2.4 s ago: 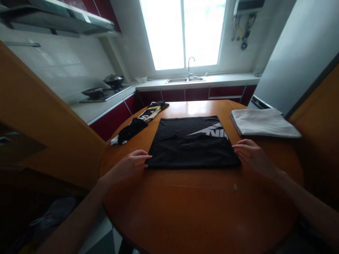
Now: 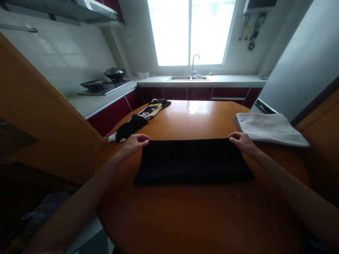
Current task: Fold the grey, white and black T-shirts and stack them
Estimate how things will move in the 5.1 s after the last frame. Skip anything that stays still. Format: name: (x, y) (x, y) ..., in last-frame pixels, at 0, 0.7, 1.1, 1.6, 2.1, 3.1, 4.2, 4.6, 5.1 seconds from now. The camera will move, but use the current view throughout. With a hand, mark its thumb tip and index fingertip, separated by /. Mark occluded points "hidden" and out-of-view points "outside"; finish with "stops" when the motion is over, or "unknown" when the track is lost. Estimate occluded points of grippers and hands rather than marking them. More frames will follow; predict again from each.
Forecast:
left hand: (151, 142)/(151, 141) (154, 140)/(155, 138) (194, 161)/(194, 148) (191, 155)/(189, 144) unknown
right hand: (229, 139)/(227, 140) (224, 138)/(223, 138) (199, 156)/(198, 145) (205, 147)/(208, 138) (221, 140)/(227, 134) (196, 165)/(197, 151) (214, 145)/(220, 138) (207, 151)/(208, 140) (202, 156)/(204, 146)

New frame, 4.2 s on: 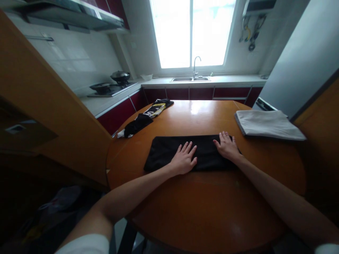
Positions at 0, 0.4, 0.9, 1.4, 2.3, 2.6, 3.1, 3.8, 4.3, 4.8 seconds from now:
black T-shirt with white logo: (199, 152) (199, 152) (197, 153) (196, 153) (190, 153) (185, 152) (185, 153) (194, 152) (196, 152) (183, 150)
left hand: (197, 159)/(196, 147) (197, 159)/(196, 147) (182, 144)/(180, 136) (170, 143)/(168, 136) (175, 146)/(174, 138) (159, 138)/(157, 132) (154, 137)/(151, 133) (175, 145)/(178, 141) (197, 146)/(201, 143) (215, 142)/(210, 132)
right hand: (215, 139)/(220, 133) (207, 144)/(208, 135) (204, 149)/(205, 141) (204, 149)/(205, 141) (203, 148)/(205, 139) (202, 148)/(204, 139) (213, 138)/(213, 131) (227, 142)/(231, 143) (228, 139)/(224, 130) (216, 134)/(214, 133)

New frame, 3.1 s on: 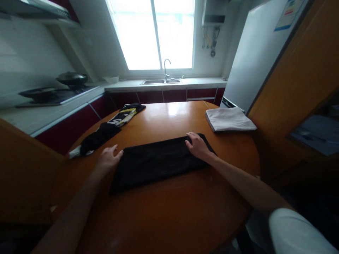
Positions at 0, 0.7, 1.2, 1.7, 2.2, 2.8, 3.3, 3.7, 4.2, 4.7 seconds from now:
black T-shirt with white logo: (161, 161) (170, 158) (173, 157) (158, 159) (156, 161) (145, 160) (143, 164) (143, 164) (144, 166) (147, 164)
left hand: (123, 150)/(119, 146) (147, 156)/(151, 149) (171, 152)/(175, 148) (188, 144)/(184, 135) (186, 148)/(185, 140) (138, 153)/(139, 139) (126, 168)/(128, 152) (124, 169)/(127, 153) (134, 154)/(137, 144) (144, 159)/(140, 147)
right hand: (187, 140)/(187, 133) (201, 141)/(204, 142) (200, 139)/(197, 131) (189, 136)/(187, 135) (195, 132)/(192, 135) (168, 173)/(162, 158) (171, 177)/(155, 170) (173, 178)/(153, 173) (173, 180)/(152, 176) (171, 182)/(153, 177)

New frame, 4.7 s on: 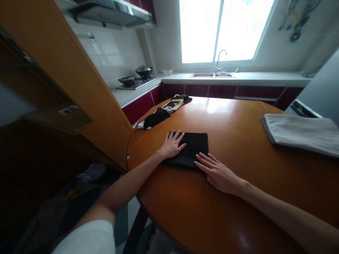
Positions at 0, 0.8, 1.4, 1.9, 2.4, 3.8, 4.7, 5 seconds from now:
black T-shirt with white logo: (189, 150) (190, 150) (187, 150) (186, 150) (186, 149) (209, 127) (319, 126) (301, 132)
left hand: (186, 144)/(184, 133) (186, 144)/(184, 134) (186, 144)/(185, 134) (171, 132)/(168, 133) (175, 138)/(173, 134) (192, 115)/(187, 104) (296, 103)/(289, 98) (284, 111)/(276, 108)
right hand: (209, 175)/(194, 163) (199, 136)/(204, 129) (190, 157)/(191, 145) (210, 137)/(206, 135) (208, 138)/(205, 138) (241, 124)/(238, 122) outside (325, 114)/(333, 115)

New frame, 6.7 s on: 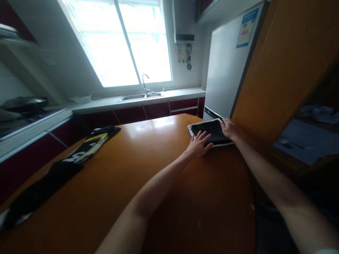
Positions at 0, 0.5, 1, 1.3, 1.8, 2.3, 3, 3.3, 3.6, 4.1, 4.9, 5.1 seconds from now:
black T-shirt with white logo: (211, 133) (205, 142) stops
black T-shirt with yellow and white print: (74, 160) (74, 160) (74, 160) (74, 160) (74, 160) (81, 160) (84, 170) (102, 164) (108, 163) (130, 157) (148, 147) (149, 147)
left hand: (212, 144)/(210, 134) (155, 165)/(155, 156) (138, 181)/(136, 169) (138, 181)/(136, 169) (138, 181)/(136, 170) (81, 176)/(79, 170) (107, 174)/(117, 165) (114, 173)/(118, 165) (114, 176)/(112, 172) (107, 172)/(110, 168) (127, 179)/(132, 169) (124, 174)/(128, 165)
right hand: (221, 123)/(221, 119) (176, 146)/(174, 143) (152, 170)/(153, 162) (153, 170)/(153, 162) (152, 170)/(153, 162) (152, 170)/(153, 162) (153, 170)/(154, 162) (153, 169)/(154, 161) (153, 167)/(151, 160) (141, 179)/(141, 175) (143, 176)/(143, 168) (140, 178)/(145, 178)

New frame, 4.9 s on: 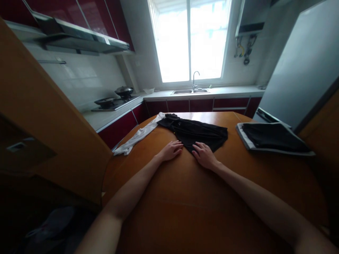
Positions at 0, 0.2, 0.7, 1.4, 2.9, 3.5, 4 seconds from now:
black T-shirt with yellow and white print: (195, 133) (195, 133) (200, 136) (202, 140) (193, 137) (195, 137) (189, 140)
left hand: (181, 150)/(184, 144) (179, 146)/(182, 140) (179, 146)/(181, 140) (181, 146)/(179, 148) (181, 151)/(177, 149) (183, 148)/(181, 141) (184, 153)/(176, 146)
right hand: (194, 151)/(193, 146) (192, 152)/(193, 154) (196, 154)/(195, 150) (199, 154)/(200, 152) (203, 144)/(202, 138) (195, 153)/(194, 146) (203, 149)/(198, 144)

